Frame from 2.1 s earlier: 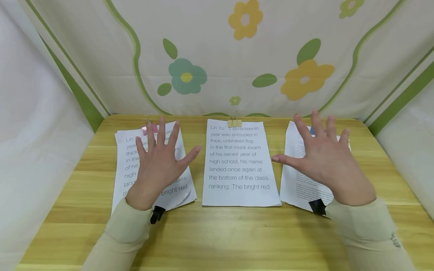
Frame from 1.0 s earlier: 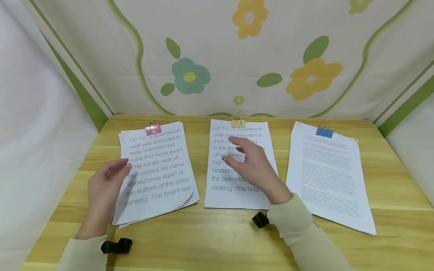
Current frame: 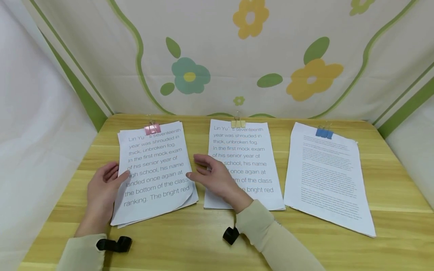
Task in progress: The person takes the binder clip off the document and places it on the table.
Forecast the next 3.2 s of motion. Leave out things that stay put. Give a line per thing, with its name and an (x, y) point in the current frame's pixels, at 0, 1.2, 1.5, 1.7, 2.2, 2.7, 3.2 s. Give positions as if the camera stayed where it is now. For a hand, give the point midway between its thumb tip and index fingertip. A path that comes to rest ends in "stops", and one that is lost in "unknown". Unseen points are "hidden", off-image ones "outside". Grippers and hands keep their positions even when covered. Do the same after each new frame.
large-print paper stack with curled corner: (155, 171) (159, 170) (159, 170) (159, 168) (154, 167) (163, 161) (194, 159)
pink binder clip: (153, 129) (154, 129) (155, 128) (156, 126) (150, 119) (159, 106) (190, 106)
left hand: (119, 167) (123, 160) (127, 161) (126, 159) (124, 154) (130, 145) (162, 142)
right hand: (189, 166) (186, 171) (185, 174) (185, 174) (188, 166) (198, 160) (226, 161)

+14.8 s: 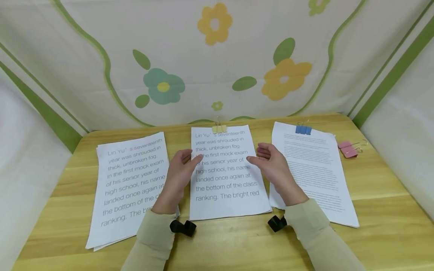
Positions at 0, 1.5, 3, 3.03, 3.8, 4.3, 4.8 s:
large-print paper stack: (226, 172) (229, 173) (223, 162) (223, 162) (215, 171) stops
yellow binder clip: (219, 129) (217, 130) (209, 113) (210, 113) (201, 121) stops
left hand: (195, 153) (196, 153) (189, 145) (188, 145) (178, 137) stops
right hand: (254, 151) (251, 154) (253, 154) (253, 155) (244, 166) stops

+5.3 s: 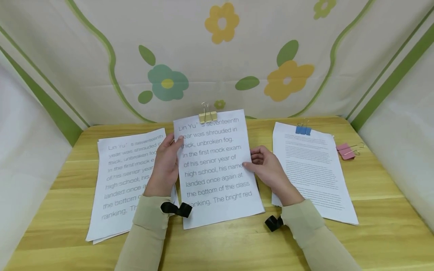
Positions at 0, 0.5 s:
right hand: (247, 157) (225, 114)

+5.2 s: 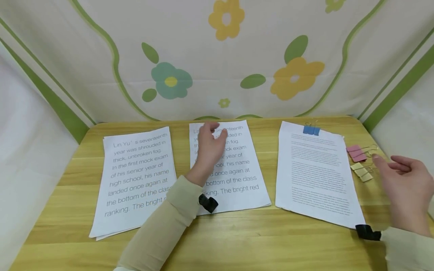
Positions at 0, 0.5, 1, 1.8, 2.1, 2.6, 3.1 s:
small-print paper stack with blue clip: (317, 172) (317, 172) (316, 173) (312, 170) (311, 165) (303, 167) (270, 164)
left hand: (222, 127) (279, 158) (285, 160) (283, 168) (280, 164) (270, 166) (237, 152)
right hand: (389, 157) (346, 163) (340, 167) (337, 166) (339, 162) (337, 160) (302, 157)

